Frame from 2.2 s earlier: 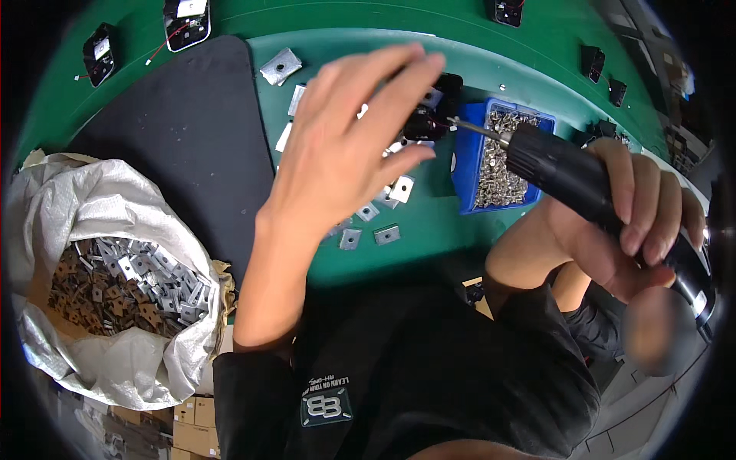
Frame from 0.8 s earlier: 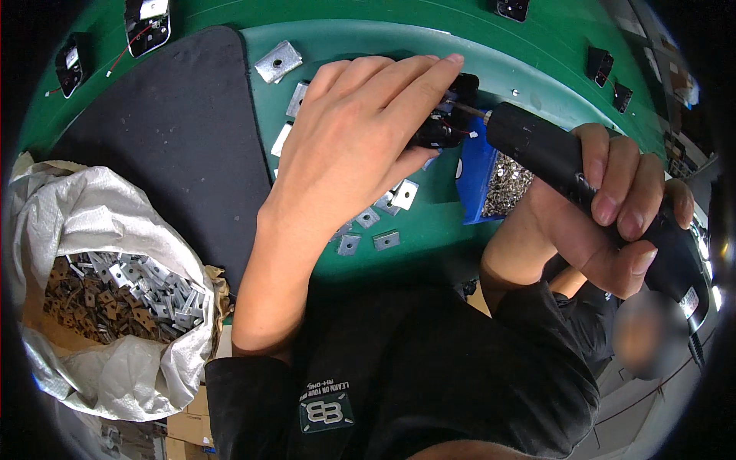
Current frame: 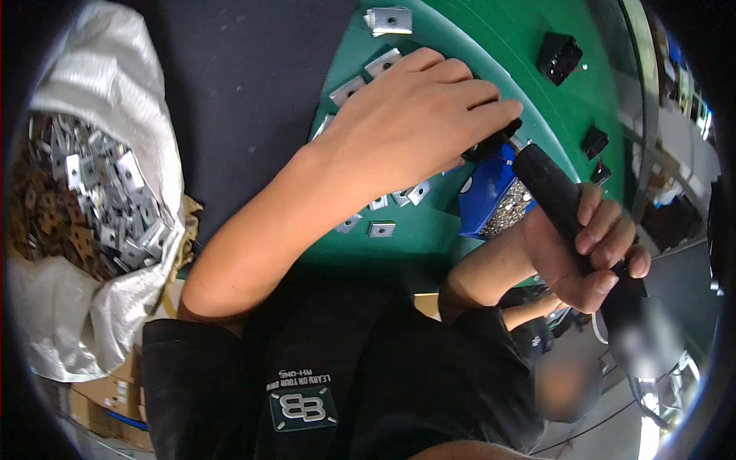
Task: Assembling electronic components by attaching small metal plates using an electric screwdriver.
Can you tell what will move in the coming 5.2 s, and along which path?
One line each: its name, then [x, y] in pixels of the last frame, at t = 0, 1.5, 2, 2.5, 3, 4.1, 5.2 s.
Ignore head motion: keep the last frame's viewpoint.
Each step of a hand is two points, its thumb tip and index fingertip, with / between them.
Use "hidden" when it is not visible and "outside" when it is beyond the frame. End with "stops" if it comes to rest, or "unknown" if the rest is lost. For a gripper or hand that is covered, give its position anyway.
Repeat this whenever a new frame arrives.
black electric screwdriver: [581, 230] [572, 242] [575, 248] [560, 251] [581, 259] [607, 309] [591, 233]
small metal plate: hidden hidden hidden hidden hidden [506, 134] [492, 126]
left hand: [452, 153]/[514, 112] [484, 142]/[509, 121] [498, 147]/[514, 126] [481, 139]/[503, 115] [492, 139]/[507, 122] [453, 153]/[503, 104] [455, 149]/[485, 108]
right hand: [602, 297]/[645, 274] [589, 313]/[629, 274] [586, 328]/[623, 291] [570, 325]/[633, 311] [578, 302]/[628, 294] [603, 365]/[653, 341] [595, 283]/[650, 259]

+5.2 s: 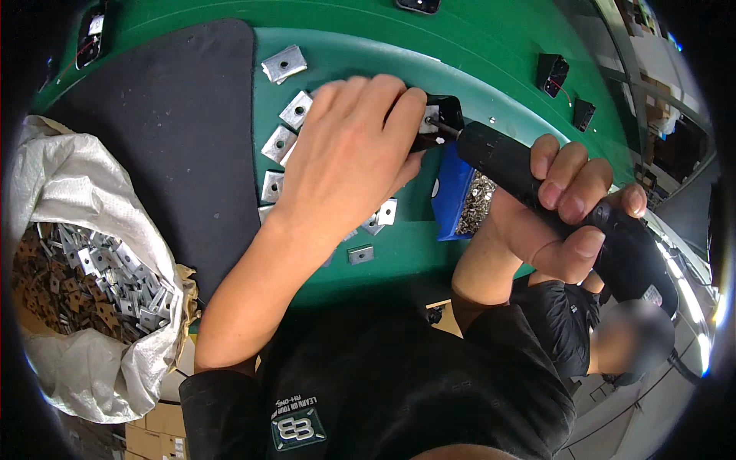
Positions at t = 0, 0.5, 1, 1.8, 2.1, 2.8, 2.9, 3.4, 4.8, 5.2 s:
black electric screwdriver: [563, 198] [516, 232] [525, 274] [636, 185] [640, 203] [641, 211] [645, 212] [640, 213] [624, 281] [619, 287]
black plastic housing: [435, 121] [442, 114] [446, 121] outside outside stops
black plastic housing: [417, 5] [417, 5] [417, 5] [417, 5] [417, 5] [417, 5] [417, 5] outside [454, 109] [454, 109]
small metal plate: [429, 118] [434, 120] [439, 122] outside outside stops
small metal plate: hidden hidden hidden hidden hidden outside outside outside [443, 104] [443, 104]
left hand: [405, 154]/[415, 103] [413, 154]/[420, 107] [420, 146]/[421, 104] outside [283, 6]/outside outside outside outside [486, 209]/[499, 195] [493, 211]/[495, 200]
right hand: [582, 257]/[649, 205] [509, 265]/[589, 249] [497, 337]/[649, 302] [621, 190]/[622, 115] [631, 220]/[630, 135] [613, 225]/[617, 155] [616, 228]/[620, 160] [612, 241]/[616, 157] [634, 333]/[673, 274] [631, 346]/[674, 296]

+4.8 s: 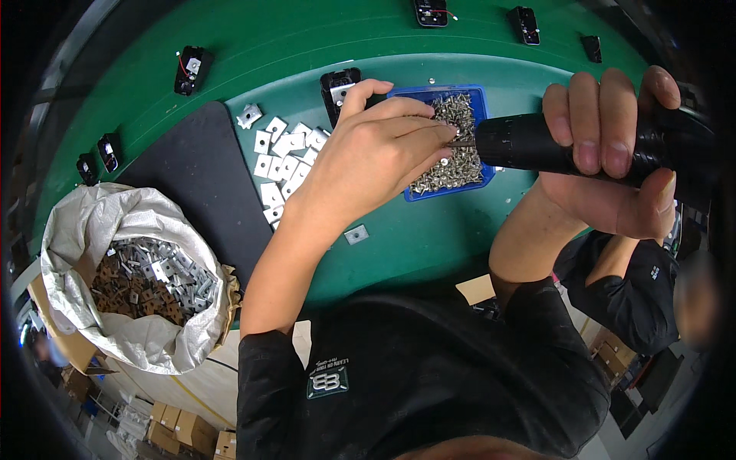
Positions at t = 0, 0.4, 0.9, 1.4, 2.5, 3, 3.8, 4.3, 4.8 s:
black electric screwdriver: [592, 145] [595, 160] [583, 153] [592, 149] [522, 118] [437, 66] [408, 72] [375, 93] [393, 96]
black plastic housing: [340, 92] [340, 92] [340, 92] [340, 92] [340, 92] [353, 100] [358, 102] [358, 99] [365, 98]
left hand: [442, 158]/[443, 139] [445, 156]/[440, 145] [437, 155]/[433, 140] [441, 152]/[437, 139] [362, 151]/[357, 59] [362, 132]/[354, 64] stops
right hand: [660, 221]/[658, 91] [668, 249]/[686, 125] [659, 262]/[686, 143] [658, 263]/[688, 144] [569, 211]/[608, 80] [456, 78]/[475, 3] [425, 94]/[444, 9] [388, 154]/[402, 32] [396, 143]/[443, 17]

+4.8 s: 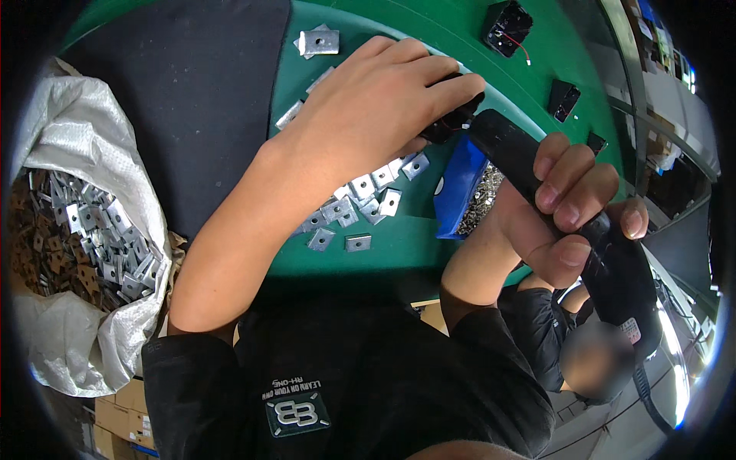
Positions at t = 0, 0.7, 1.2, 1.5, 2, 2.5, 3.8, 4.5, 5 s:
black electric screwdriver: [575, 213] [574, 212] [643, 318] [594, 313] [588, 252] [598, 290] [594, 308] [589, 311] [588, 322]
black plastic housing: [453, 110] [454, 107] [443, 104] [445, 103] [442, 28] [463, 22] stops
black plastic housing: [506, 29] [506, 29] [506, 29] [506, 29] [506, 29] [506, 29] outside [420, 95] [450, 118]
small metal plate: hidden hidden [449, 96] [450, 96] [441, 57] outside stops
small metal plate: [320, 41] [320, 41] [320, 41] [320, 41] [317, 47] [315, 51] outside [434, 91] [450, 112]
left hand: [414, 131]/[478, 79] [420, 133]/[479, 85] [414, 117]/[473, 70] [412, 111]/[473, 66] [415, 37]/outside [313, 66]/[318, 29] outside [430, 88]/[432, 58] [477, 225]/[511, 215]
right hand: [564, 262]/[650, 226] [564, 226]/[602, 224] [628, 407]/[682, 351] [597, 335]/[652, 299] [592, 245]/[635, 223] [593, 303]/[643, 275] [583, 324]/[627, 298] [587, 339]/[639, 313] [589, 364]/[636, 343]

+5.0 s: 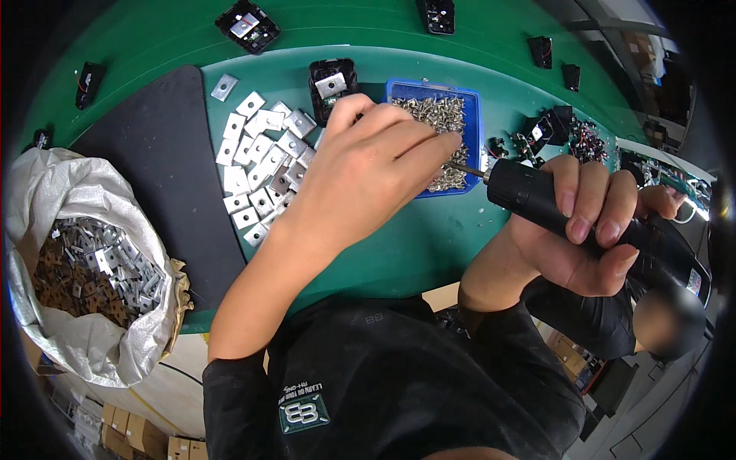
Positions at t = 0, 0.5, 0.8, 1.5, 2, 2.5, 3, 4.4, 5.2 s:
black electric screwdriver: [592, 219] [591, 223] [584, 227] [583, 222] [577, 176] [488, 65] [467, 60] [418, 62] [425, 70]
black plastic housing: [333, 89] [333, 89] [333, 89] [333, 89] [343, 90] [352, 91] [354, 93] [347, 96] [348, 92]
left hand: [427, 176]/[450, 147] [421, 174]/[442, 160] [420, 175]/[440, 159] [419, 180]/[435, 169] [352, 153]/[379, 42] [341, 129]/[340, 57] [343, 128]/[346, 56] [337, 130]/[347, 59] [338, 127]/[351, 60]
right hand: [623, 279]/[677, 212] [625, 282]/[674, 211] [621, 289]/[671, 217] [624, 285]/[673, 210] [638, 251]/[679, 133] [479, 33]/outside [456, 36]/outside [395, 75]/outside [393, 69]/outside

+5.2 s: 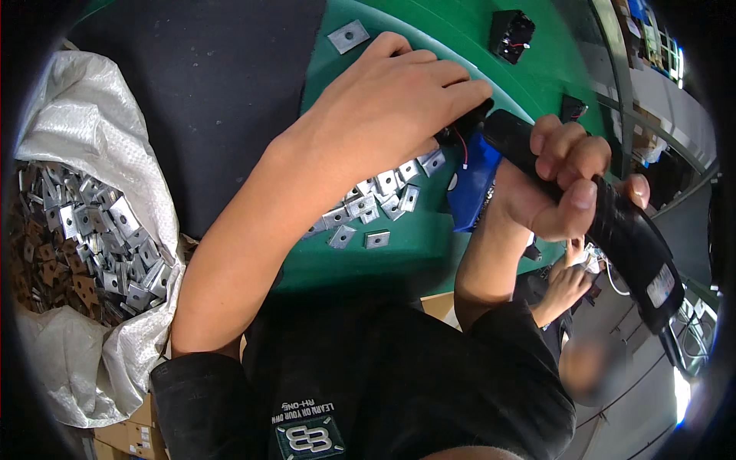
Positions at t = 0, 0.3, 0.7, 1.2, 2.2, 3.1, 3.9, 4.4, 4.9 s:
black electric screwdriver: [589, 201] [593, 210] [599, 292] [605, 260] [598, 255] [601, 272] [594, 269] [594, 287] [596, 291]
black plastic housing: [469, 120] [457, 119] [474, 114] outside stops
black plastic housing: [512, 36] [512, 36] [512, 36] [512, 36] [512, 36] [512, 36] [423, 76] [464, 91] [464, 91]
small metal plate: hidden hidden [477, 112] outside stops
small metal plate: [348, 36] [348, 36] [348, 36] [353, 39] [362, 44] outside [441, 75] [461, 85] [461, 85]
left hand: [428, 136]/[485, 91] [424, 131]/[480, 86] [430, 127]/[483, 66] [428, 23]/outside [364, 55]/[359, 34] outside [439, 68]/[441, 46] [482, 214]/[497, 191] [485, 200]/[504, 192]
right hand: [584, 198]/[641, 186] [587, 201]/[664, 190] [609, 313]/[652, 294] [606, 244]/[635, 225] [595, 241]/[623, 217] [593, 259]/[623, 232] [595, 266]/[628, 233] [605, 310]/[638, 286] [605, 314]/[638, 291]

